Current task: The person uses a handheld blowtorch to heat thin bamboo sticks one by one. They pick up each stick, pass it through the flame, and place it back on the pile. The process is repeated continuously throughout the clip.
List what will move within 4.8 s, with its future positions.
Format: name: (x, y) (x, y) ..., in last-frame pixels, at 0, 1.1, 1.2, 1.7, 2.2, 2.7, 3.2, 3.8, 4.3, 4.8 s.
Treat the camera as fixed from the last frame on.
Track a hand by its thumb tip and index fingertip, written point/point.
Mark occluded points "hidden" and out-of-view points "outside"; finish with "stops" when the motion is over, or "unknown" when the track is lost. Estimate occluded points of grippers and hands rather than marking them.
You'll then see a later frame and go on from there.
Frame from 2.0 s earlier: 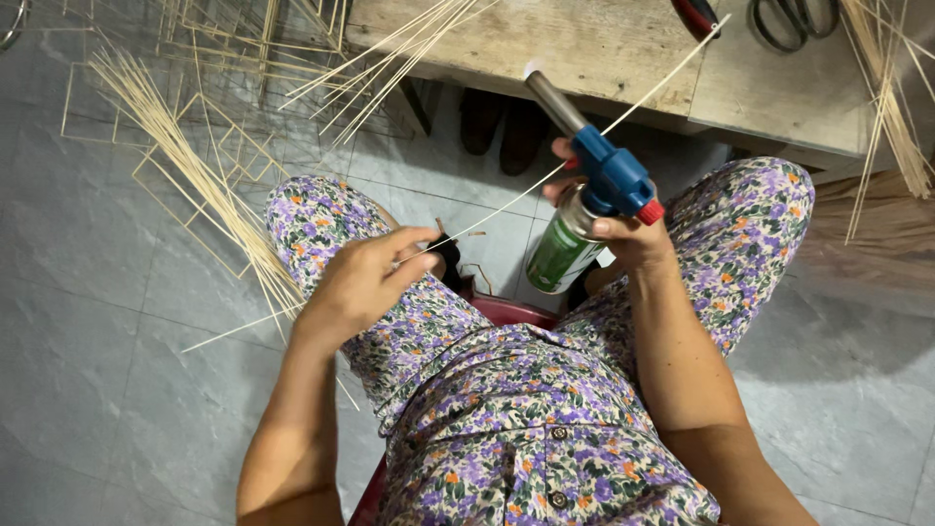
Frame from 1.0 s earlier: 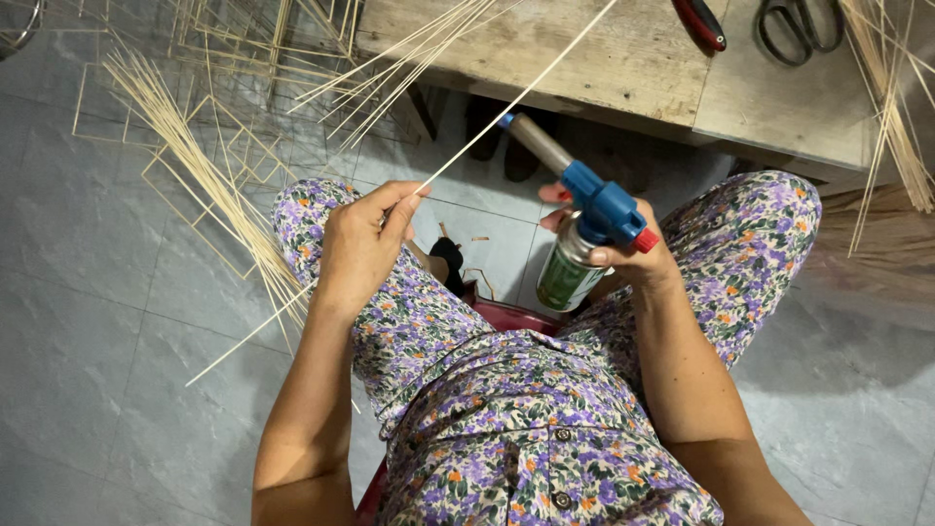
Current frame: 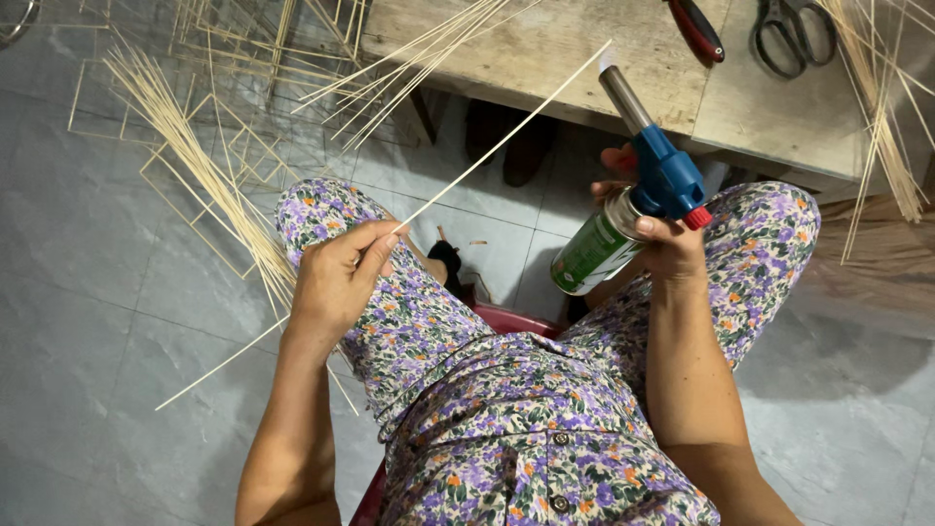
blue blowtorch with green gas canister: (640, 200) (623, 202) (621, 199) (618, 199) (615, 202) (610, 199) (612, 198) (614, 200) stops
thin bamboo stick: (389, 235) (235, 267) (252, 262) hidden hidden hidden hidden hidden hidden hidden
thin bamboo stick: hidden hidden hidden hidden hidden hidden hidden (511, 79) (582, 183) (470, 192)
left hand: (394, 237)/(402, 224) (190, 200)/(185, 179) (201, 185)/(192, 169) (240, 118)/(232, 103) (404, 87)/(402, 74) (401, 71)/(400, 60) (404, 43)/(398, 37) (497, 110)/(506, 106) (548, 211)/(560, 197) (460, 204)/(468, 199)
right hand: (640, 227)/(636, 146) (624, 223)/(621, 156) (622, 221)/(617, 154) (617, 224)/(614, 147) (614, 228)/(610, 153) (609, 227)/(601, 154) (608, 224)/(602, 155) (617, 226)/(605, 150) (615, 230)/(602, 154) (619, 224)/(609, 143)

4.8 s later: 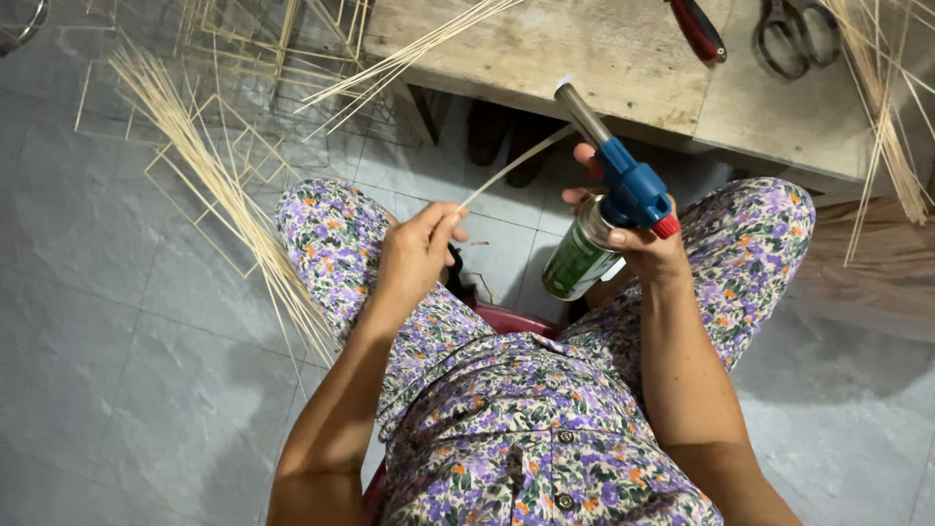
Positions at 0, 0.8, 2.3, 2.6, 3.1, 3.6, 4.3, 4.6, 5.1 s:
blue blowtorch with green gas canister: (614, 212) (568, 242) (644, 194) (616, 203) (610, 233) (611, 226) (629, 220) (591, 246) (630, 210)
thin bamboo stick: (465, 205) (473, 153) (616, 154) (595, 162) (485, 154) (469, 166) (455, 183) (452, 190) (459, 192)
left hand: (455, 217)/(464, 211) (451, 181)/(456, 171) (425, 247)/(434, 239) (480, 237)/(477, 211) (473, 176)/(480, 167) (455, 190)/(464, 179) (428, 221)/(436, 205) (431, 219)/(436, 204) (416, 241)/(421, 222)
right hand: (612, 239)/(602, 157) (567, 281)/(540, 212) (639, 224)/(635, 135) (610, 232)/(608, 146) (609, 266)/(587, 192) (607, 258)/(591, 182) (628, 252)/(616, 164) (597, 283)/(565, 208) (629, 236)/(625, 154)

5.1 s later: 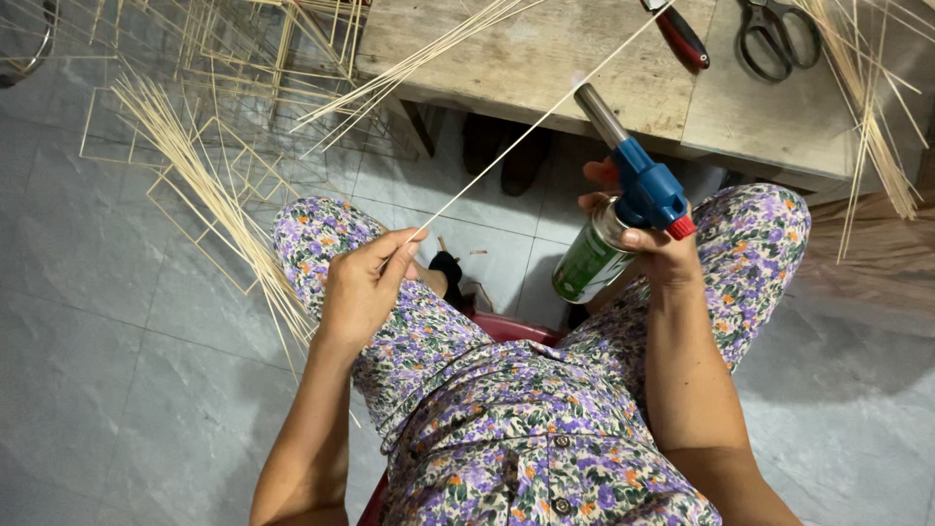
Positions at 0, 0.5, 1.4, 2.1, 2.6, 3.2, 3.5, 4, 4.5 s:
blue blowtorch with green gas canister: (625, 213) (613, 236) (610, 213) (592, 241) (620, 220) (633, 210) (650, 201) (669, 191) (648, 202)
thin bamboo stick: (456, 197) (459, 194) (532, 203) (451, 198) (449, 214) (449, 223) (453, 223) (455, 237) (291, 259)
left hand: (415, 247)/(420, 227) (407, 253)/(414, 235) (460, 278)/(463, 247) (448, 213)/(459, 204) (446, 229)/(455, 220) (434, 248)/(445, 240) (428, 260)/(438, 248) (426, 272)/(437, 262) (310, 223)/(323, 205)
right hand: (625, 239)/(620, 158) (618, 264)/(597, 181) (611, 242)/(600, 156) (597, 275)/(569, 205) (620, 251)/(603, 172) (635, 242)/(627, 157) (650, 229)/(651, 142) (664, 216)/(667, 137) (652, 233)/(642, 149)

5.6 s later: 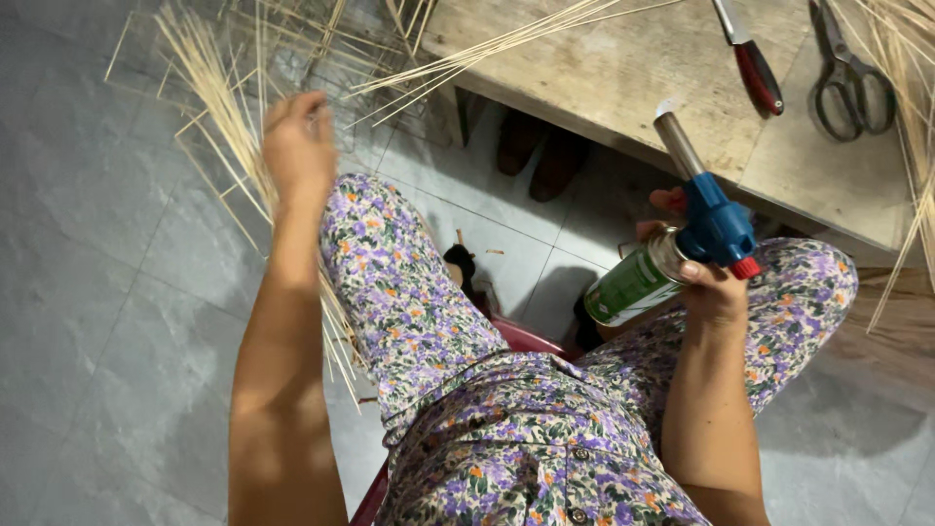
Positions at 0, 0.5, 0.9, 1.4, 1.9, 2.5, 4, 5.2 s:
blue blowtorch with green gas canister: (684, 243) (674, 246) (672, 245) (679, 245) (670, 252) (647, 266) (651, 273) (716, 255)
thin bamboo stick: hidden hidden hidden (517, 8) (601, 130) (629, 214) (528, 190) (559, 182)
left hand: (325, 113)/(321, 99) (443, 76)/(448, 70) (450, 71)/(447, 67) (462, 56)/(459, 49) (546, 201)/(555, 197) (583, 262)/(593, 248) (506, 210)/(512, 204) (455, 250)/(462, 239)
right hand: (684, 271)/(684, 191) (672, 272)/(667, 200) (670, 270)/(665, 201) (677, 271)/(673, 198) (670, 287)/(659, 206) (647, 296)/(627, 222) (652, 306)/(632, 233) (714, 283)/(725, 195)

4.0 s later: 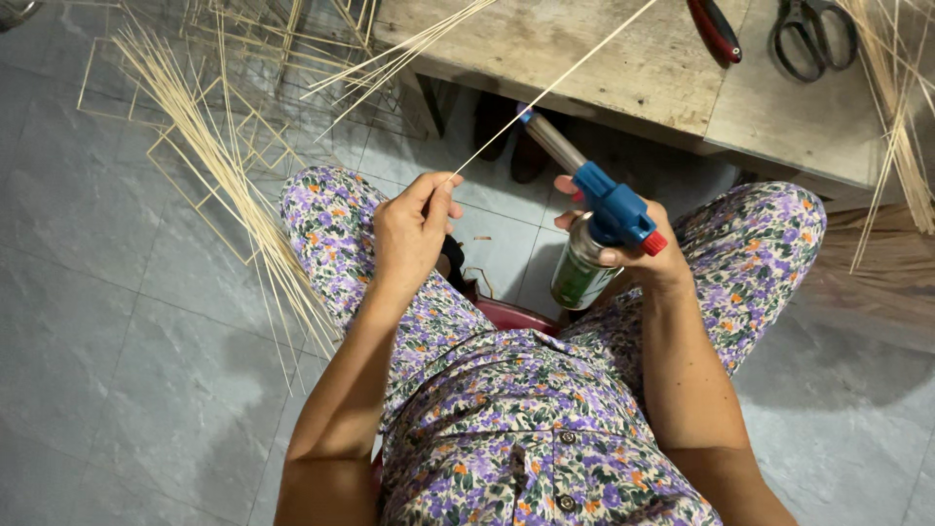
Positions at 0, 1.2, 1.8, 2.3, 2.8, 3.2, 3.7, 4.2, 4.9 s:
blue blowtorch with green gas canister: (602, 229) (664, 202) (681, 191) (670, 196) (611, 219) (611, 235) (621, 224) (646, 214) (652, 211)
thin bamboo stick: (470, 161) (501, 149) (597, 160) (610, 160) (574, 176) (478, 153) (466, 169) (453, 186) (433, 227)
left hand: (451, 184)/(457, 177) (406, 230)/(414, 219) (393, 265)/(404, 254) (389, 270)/(392, 254) (529, 209)/(537, 192) (470, 167)/(480, 160) (461, 180)/(469, 172) (440, 204)/(448, 194) (413, 253)/(423, 240)
right hand: (604, 261)/(581, 192) (663, 231)/(668, 142) (677, 218)/(682, 130) (667, 223)/(665, 137) (605, 249)/(592, 172) (614, 272)/(588, 193) (617, 257)/(602, 177) (645, 245)/(639, 158) (651, 242)/(645, 150)

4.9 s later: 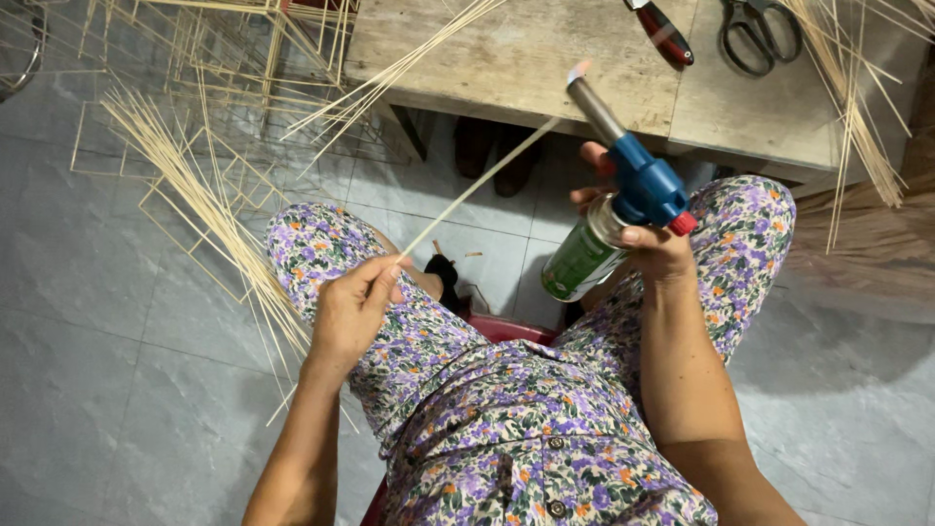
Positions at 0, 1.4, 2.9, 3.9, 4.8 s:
blue blowtorch with green gas canister: (622, 209) (574, 239) (623, 200) (598, 197) (584, 220)
thin bamboo stick: (413, 244) (422, 207) (404, 236) (268, 273) hidden
left hand: (396, 271)/(405, 257) (415, 217)/(423, 206) (397, 248)/(405, 236) (210, 207)/(201, 193) (374, 97)/(370, 84)
right hand: (624, 240)/(611, 151) (578, 273)/(550, 199) (624, 229)/(618, 145) (595, 222)/(590, 152) (583, 241)/(575, 171)

